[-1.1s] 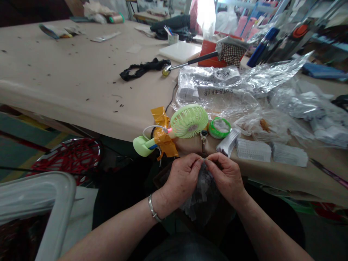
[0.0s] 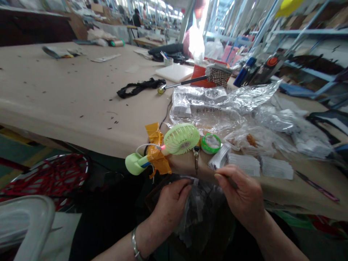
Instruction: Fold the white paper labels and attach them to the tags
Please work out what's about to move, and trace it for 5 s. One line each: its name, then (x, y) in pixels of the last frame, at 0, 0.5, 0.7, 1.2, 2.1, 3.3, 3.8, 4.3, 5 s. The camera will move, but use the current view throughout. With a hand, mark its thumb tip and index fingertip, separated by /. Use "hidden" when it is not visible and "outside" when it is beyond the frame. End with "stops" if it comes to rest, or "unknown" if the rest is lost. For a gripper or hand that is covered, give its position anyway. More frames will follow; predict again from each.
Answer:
white paper labels: hidden hidden (224, 162) (225, 183) (225, 201) (219, 206) (215, 206) (213, 209) (214, 221)
left hand: (190, 186)/(195, 188) (192, 194)/(196, 196) (199, 199)/(204, 202) (225, 184)/(229, 191) (233, 191)/(235, 193) (225, 194)/(228, 198) (225, 199)/(223, 200) (221, 195)/(220, 200) (227, 208)/(228, 217)
right hand: (217, 175)/(213, 173) (232, 164)/(230, 163) (223, 180)/(223, 170) (232, 199)/(226, 197) (244, 196)/(238, 194) (277, 191)/(273, 187) (221, 219)/(214, 220) (219, 223)/(212, 220) (222, 202)/(219, 198)

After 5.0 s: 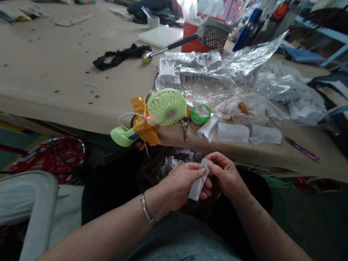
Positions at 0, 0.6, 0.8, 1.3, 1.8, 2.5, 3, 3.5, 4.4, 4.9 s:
white paper labels: (199, 181) (200, 185) (197, 181) (193, 179) (188, 174) (184, 156) (184, 152) (184, 151) hidden hidden
white paper labels: hidden hidden hidden hidden hidden hidden hidden hidden (208, 157) (206, 165)
left hand: (211, 169)/(212, 177) (213, 175)/(212, 181) (208, 170)/(208, 177) (204, 169)/(206, 175) (195, 163)/(198, 170) (182, 148)/(186, 152) (182, 144)/(185, 149) (180, 152)/(184, 152) (215, 149)/(216, 152) (213, 154)/(216, 157)
right hand: (207, 166)/(206, 163) (209, 176)/(199, 168) (206, 168)/(200, 156) (204, 169)/(198, 157) (196, 157)/(197, 160) (188, 148)/(188, 151) (188, 144)/(188, 148) (201, 153)/(199, 150) (216, 168)/(211, 162) (231, 146)/(226, 143)

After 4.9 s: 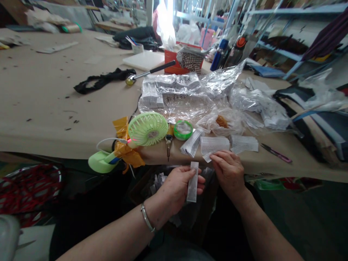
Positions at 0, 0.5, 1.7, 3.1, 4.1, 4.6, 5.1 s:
white paper labels: (192, 182) (197, 184) (196, 190) (193, 213) (185, 203) (178, 199) (170, 179)
left hand: (198, 170)/(202, 172) (203, 175)/(206, 177) (202, 179)/(207, 182) (202, 194)/(206, 203) (196, 189)/(197, 196) (186, 184)/(190, 191) (171, 179)/(176, 185)
right hand: (214, 160)/(210, 157) (202, 190)/(196, 194) (213, 193)/(206, 191) (199, 199)/(193, 190) (194, 190)/(189, 179) (187, 181)/(188, 183) (174, 174)/(175, 176)

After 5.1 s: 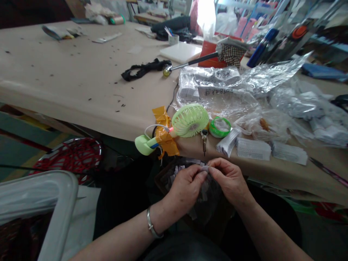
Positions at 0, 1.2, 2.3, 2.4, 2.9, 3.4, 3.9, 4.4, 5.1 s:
white paper labels: (205, 173) (204, 166) hidden hidden hidden hidden hidden hidden hidden
white paper labels: hidden hidden (232, 170) (232, 172) (225, 178) (235, 183) (239, 185) (229, 188) (229, 199)
left hand: (206, 173)/(210, 179) (202, 157)/(205, 164) (235, 164)/(239, 170) (237, 165)/(239, 169) (231, 170)/(233, 170) (252, 175)/(249, 178) (250, 178)/(247, 180) (235, 178)/(236, 183) (244, 191)/(239, 193)
right hand: (209, 169)/(209, 171) (208, 159)/(207, 161) (238, 183)/(232, 182) (239, 185)/(233, 182) (251, 164)/(245, 160) (235, 191)/(230, 192) (243, 193)/(239, 191) (276, 170)/(279, 160) (235, 215)/(228, 214)

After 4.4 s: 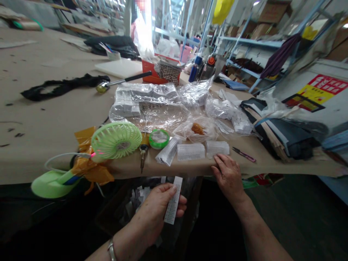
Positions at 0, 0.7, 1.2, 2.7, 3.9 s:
white paper labels: (173, 200) (166, 215) (155, 259) (146, 241) (139, 207)
left hand: (179, 187)/(179, 192) (177, 200)/(176, 203) (165, 238)/(168, 238) (162, 223)/(160, 235) (148, 194)/(148, 206)
right hand: (213, 166)/(213, 157) (172, 229)/(163, 233) outside (156, 227)/(151, 219) (147, 188)/(149, 190)

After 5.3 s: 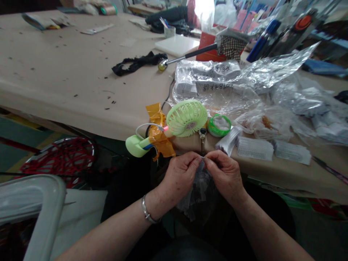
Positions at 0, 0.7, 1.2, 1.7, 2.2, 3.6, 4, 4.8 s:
white paper labels: hidden hidden (232, 150) (230, 172) (226, 180) (231, 186) (228, 187) (229, 190)
left hand: (200, 160)/(204, 167) (199, 173)/(203, 168) (222, 176)/(225, 183) (238, 165)/(240, 168) (232, 172)/(236, 175) (238, 176)/(240, 181) (236, 178)/(237, 182) (236, 180)/(239, 186)
right hand: (206, 160)/(205, 164) (231, 166)/(228, 160) (237, 162)/(232, 159) (242, 181)/(239, 174) (254, 165)/(249, 162) (287, 173)/(283, 167) (282, 168)/(281, 160) (279, 189)/(275, 183)

